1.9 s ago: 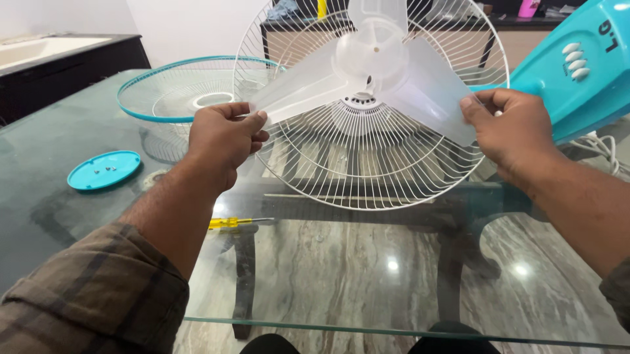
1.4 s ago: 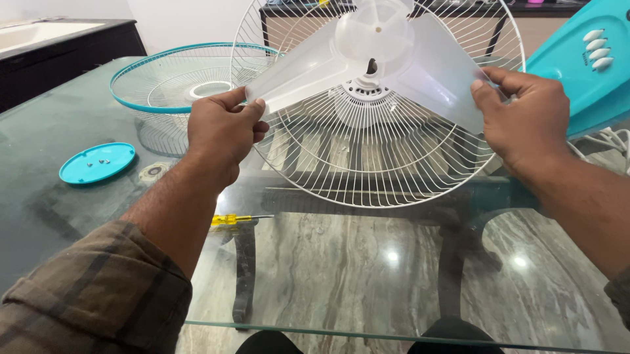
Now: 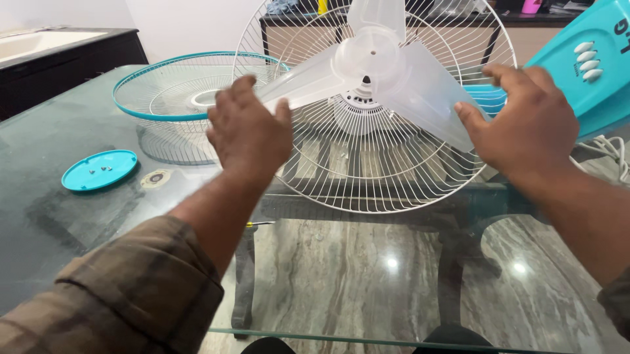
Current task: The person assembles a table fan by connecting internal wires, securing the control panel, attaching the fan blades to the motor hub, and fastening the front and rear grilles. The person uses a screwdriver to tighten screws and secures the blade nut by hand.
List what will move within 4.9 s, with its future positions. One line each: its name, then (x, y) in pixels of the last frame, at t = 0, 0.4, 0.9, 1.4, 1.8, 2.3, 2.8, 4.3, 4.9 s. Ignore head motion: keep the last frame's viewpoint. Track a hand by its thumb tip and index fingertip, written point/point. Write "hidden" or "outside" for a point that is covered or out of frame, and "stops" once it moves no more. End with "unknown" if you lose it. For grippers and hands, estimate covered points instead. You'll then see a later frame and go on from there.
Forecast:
white plastic blade nut: hidden hidden hidden hidden hidden (438, 185) (397, 211) (381, 205) (413, 84)
left hand: (283, 107)/(244, 80) (359, 149)/(359, 75) (313, 126)/(261, 80) (274, 156)/(235, 132) (282, 160)/(246, 136) (284, 163)/(246, 136) (369, 222)/(361, 182) (377, 213)/(363, 221) (293, 168)/(268, 131)
right hand: (464, 109)/(486, 71) (438, 134)/(413, 101) (416, 146)/(442, 82) (397, 167)/(398, 138) (399, 177)/(399, 133) (422, 192)/(422, 162) (386, 226)/(404, 179) (388, 221)/(383, 199) (410, 101)/(426, 65)

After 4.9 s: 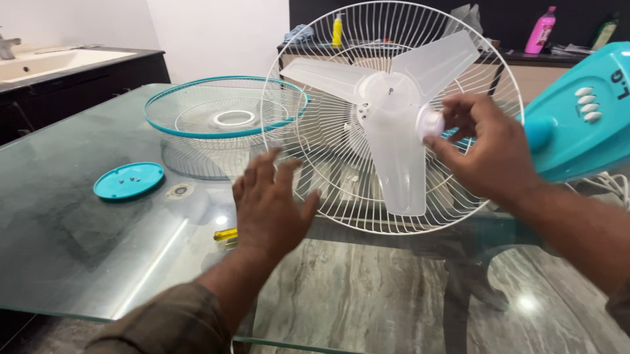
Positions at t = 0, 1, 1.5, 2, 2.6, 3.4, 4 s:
white plastic blade nut: (430, 123) (390, 94) (393, 91) stops
left hand: (314, 195)/(292, 159) (280, 172)/(268, 142) (343, 150)/(344, 93) (372, 146)/(377, 86) (372, 153)/(382, 95) (374, 147)/(378, 95) (374, 136)/(382, 82)
right hand: (427, 138)/(442, 106) (391, 105)/(390, 81) (392, 102)/(394, 77) (401, 112)/(405, 83) (387, 144)/(409, 89) (397, 150)/(410, 91) (398, 148)/(412, 92)

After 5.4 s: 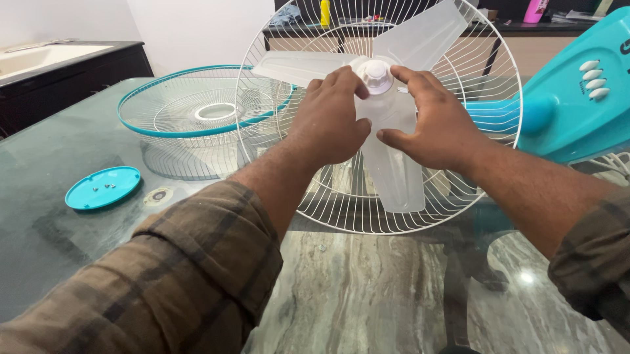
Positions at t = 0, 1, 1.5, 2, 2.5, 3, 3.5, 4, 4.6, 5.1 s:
translucent three-blade fan propeller: (376, 83) (376, 83) (376, 83) (376, 83) (366, 84) (360, 84) (362, 86) (368, 88) (361, 87) (358, 85)
white plastic blade nut: (376, 75) (374, 76) (367, 76) (366, 76) (366, 78) (361, 77) (364, 80) (369, 83) (363, 78) (362, 78)
left hand: (363, 128)/(356, 90) (372, 125)/(349, 64) (327, 101)/(285, 61) (331, 91)/(314, 79) (348, 103)/(340, 73) (340, 101)/(328, 75) (343, 106)/(330, 76) (337, 105)/(337, 78) (339, 97)/(337, 73) (335, 98)/(335, 75)
right hand: (383, 138)/(396, 68) (383, 138)/(397, 71) (367, 88)/(384, 46) (366, 81)/(368, 56) (381, 90)/(361, 78) (356, 89)/(376, 69) (370, 96)/(353, 66) (377, 95)/(367, 78) (356, 87)/(380, 66) (363, 89)/(370, 64)

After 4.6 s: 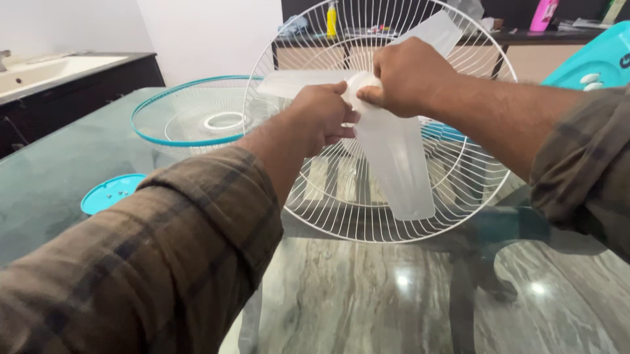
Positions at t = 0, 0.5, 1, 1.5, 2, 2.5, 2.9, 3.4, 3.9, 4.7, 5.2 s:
teal fan body with white rear grille: (449, 132) (449, 132) (449, 132) (449, 132) (449, 132) (449, 132) (449, 132) (449, 132) (472, 122) (467, 122) (456, 120)
left hand: (346, 106)/(344, 83) (343, 106)/(342, 85) (346, 110)/(343, 85) (341, 109)/(341, 85) (343, 110)/(345, 87) (336, 102)/(343, 86) (349, 115)/(344, 87) (322, 159)/(303, 130) (350, 237)/(328, 197) (337, 221)/(320, 203) (317, 223)/(311, 200)
right hand: (363, 97)/(386, 76) (370, 98)/(377, 75) (371, 103)/(388, 84) (362, 103)/(388, 83) (373, 108)/(382, 86) (363, 104)/(388, 84) (372, 107)/(379, 82) (450, 139)/(478, 111) (483, 166)/(475, 178) (476, 159)/(471, 179) (436, 185)/(456, 206)

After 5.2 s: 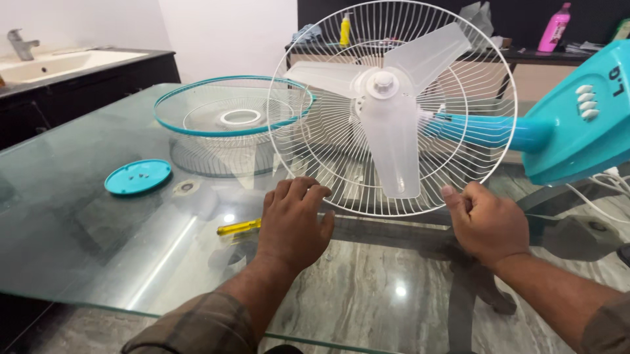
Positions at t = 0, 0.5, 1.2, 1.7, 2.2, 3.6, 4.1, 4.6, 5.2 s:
yellow-handled screwdriver: (244, 226) (247, 218) (249, 241) (285, 236) (291, 233) (317, 226) (372, 245) (438, 241) (530, 206)
teal round plastic cap with screws: (138, 177) (138, 177) (138, 177) (138, 177) (145, 184) (206, 213) stops
left hand: (330, 216)/(326, 194) (247, 225)/(246, 216) (249, 247)/(252, 233) (201, 191)/(164, 175) (204, 196)/(177, 199) (231, 242)/(221, 242) (223, 240)/(214, 233) (333, 257)/(325, 219) (334, 181)/(279, 174)
right hand: (448, 190)/(465, 213) (400, 247)/(426, 242) (258, 248)/(256, 227) (262, 220)/(282, 217) (265, 215)/(284, 220) (285, 211)/(291, 228) (335, 224)/(327, 237) (401, 226)/(401, 220) (500, 180)/(499, 195)

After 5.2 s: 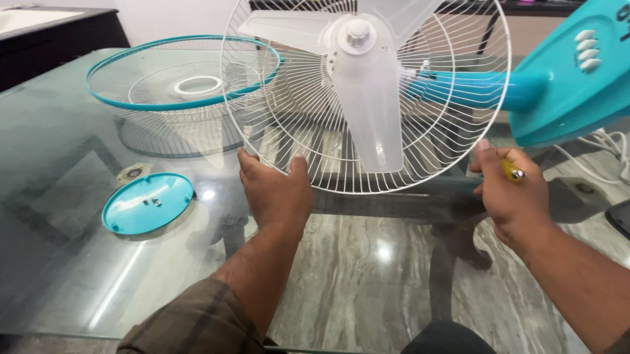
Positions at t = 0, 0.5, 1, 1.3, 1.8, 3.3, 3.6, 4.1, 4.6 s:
yellow-handled screwdriver: (512, 171) (478, 179) (490, 170) (498, 168) (505, 168) (373, 236) (288, 219) (276, 206) (265, 203)
teal fan body with white rear grille: (456, 88) (457, 90) (471, 88) (484, 89) (487, 86) (452, 98) stops
left hand: (299, 155)/(235, 150) (309, 163)/(254, 149) (331, 171)/(279, 145) (345, 187)/(293, 147) (330, 181)/(298, 149) (98, 186)/(75, 181) (105, 185)/(84, 185) (106, 178)/(85, 183) (179, 145)/(150, 102)
right hand: (480, 144)/(478, 160) (446, 165)/(453, 180) (463, 155)/(464, 163) (477, 157)/(483, 165) (475, 158)/(495, 160) (349, 237)/(358, 203) (272, 226)/(272, 191) (249, 209)/(270, 191) (247, 204)/(261, 183)

